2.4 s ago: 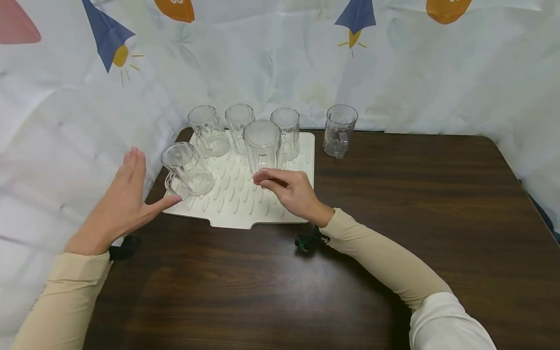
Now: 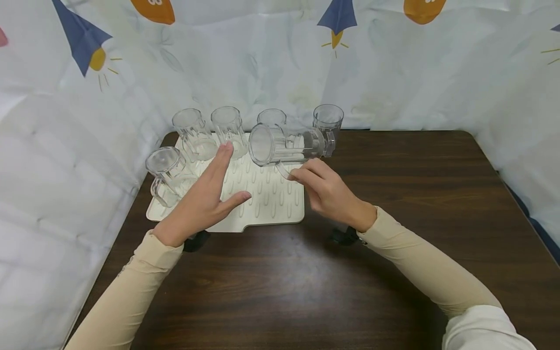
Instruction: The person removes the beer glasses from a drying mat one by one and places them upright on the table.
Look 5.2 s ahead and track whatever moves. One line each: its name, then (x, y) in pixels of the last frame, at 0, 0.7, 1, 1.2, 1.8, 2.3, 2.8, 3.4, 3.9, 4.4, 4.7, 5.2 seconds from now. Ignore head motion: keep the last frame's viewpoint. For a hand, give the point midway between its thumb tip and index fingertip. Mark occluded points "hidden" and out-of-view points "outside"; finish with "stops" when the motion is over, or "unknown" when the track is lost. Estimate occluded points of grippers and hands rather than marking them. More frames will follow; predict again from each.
clear beer mug with handle: (286, 144) (297, 155) (300, 162) (301, 165) (301, 171) (303, 174) (303, 176) (300, 172) (299, 166) (299, 162) (301, 159) (306, 160)
left hand: (225, 170) (244, 162) (251, 163) (256, 168) (266, 179) (269, 183) (270, 185) (268, 182) (265, 176) (264, 174) (265, 171) (269, 171)
right hand: (283, 178) (294, 187) (297, 194) (297, 198) (295, 207) (296, 209) (297, 211) (293, 208) (317, 186) (320, 188) (316, 189) (310, 191)

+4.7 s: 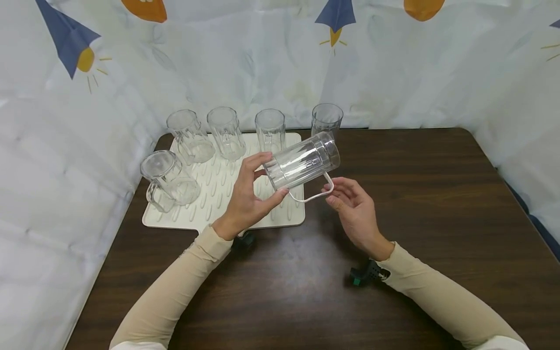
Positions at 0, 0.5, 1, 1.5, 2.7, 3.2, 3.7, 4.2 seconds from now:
clear beer mug with handle: (302, 161) (307, 162) (309, 164) (311, 163) (318, 156) (320, 155) (324, 148) (337, 131)
left hand: (265, 174) (270, 174) (273, 174) (274, 175) (269, 168) (253, 163) (228, 161) (190, 160)
right hand: (318, 191) (312, 194) (311, 197) (313, 197) (323, 188) (323, 183) (329, 177) (336, 169)

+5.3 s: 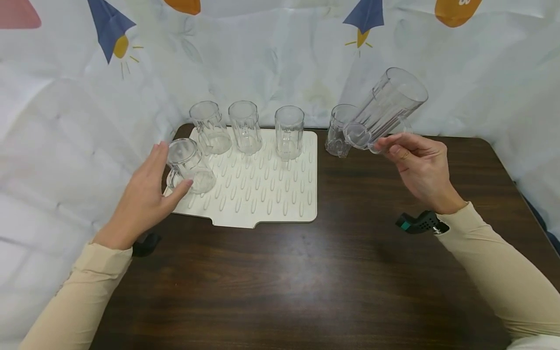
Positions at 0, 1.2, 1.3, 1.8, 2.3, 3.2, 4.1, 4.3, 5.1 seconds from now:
clear beer mug with handle: (386, 109) (401, 104) (401, 106) (395, 113) (388, 121) (384, 127) (378, 131) (376, 131) (373, 133)
left hand: (164, 162) (155, 181) (156, 182) (162, 189) (167, 194) (171, 198) stops
right hand: (380, 144) (389, 135) (389, 135) (384, 140) (378, 145) (374, 148) (368, 151) (366, 152) (362, 155)

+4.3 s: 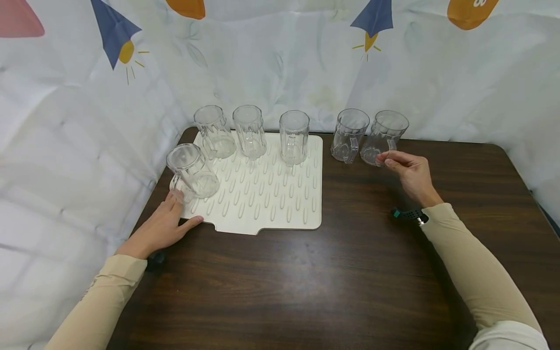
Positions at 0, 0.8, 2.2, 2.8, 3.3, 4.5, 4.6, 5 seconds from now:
right hand: (373, 158) (368, 161) (400, 141) (348, 153) (308, 165) (228, 193) (224, 195) (213, 198)

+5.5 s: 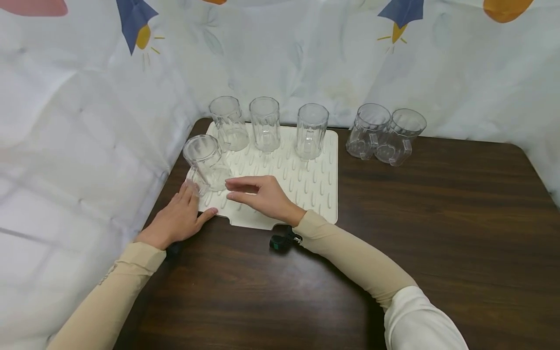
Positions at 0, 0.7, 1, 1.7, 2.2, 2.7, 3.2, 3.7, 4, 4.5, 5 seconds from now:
clear beer mug with handle: (207, 162) (207, 162) (207, 162) (207, 162) (208, 164) (210, 164) (218, 162) (224, 162) (231, 163) (243, 164) (264, 162)
right hand: (212, 191) (192, 188) (184, 188) (171, 192) (176, 190) (181, 193) (189, 192) (197, 194) (204, 195) (217, 196) (234, 193)

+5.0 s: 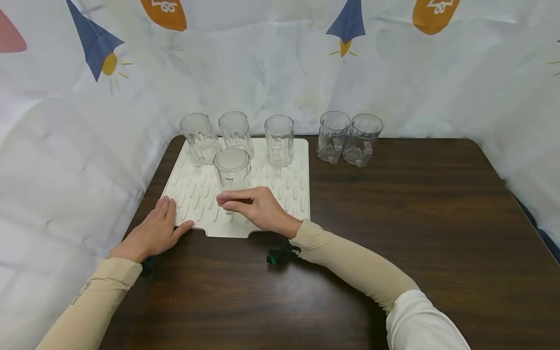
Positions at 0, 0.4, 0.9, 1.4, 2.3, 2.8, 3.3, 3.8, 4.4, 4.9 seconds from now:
clear beer mug with handle: (234, 173) (247, 169) (261, 164) (269, 161) (287, 147) (294, 148) (301, 154) (309, 162) (314, 168) (311, 172)
left hand: (166, 214) (167, 213) (166, 210) (178, 196) (211, 183) (227, 177) (239, 168) (259, 175) (275, 182) (277, 180)
right hand: (205, 204) (220, 201) (237, 197) (251, 193) (275, 182) (287, 182) (295, 186) (300, 193) (306, 199) (306, 204)

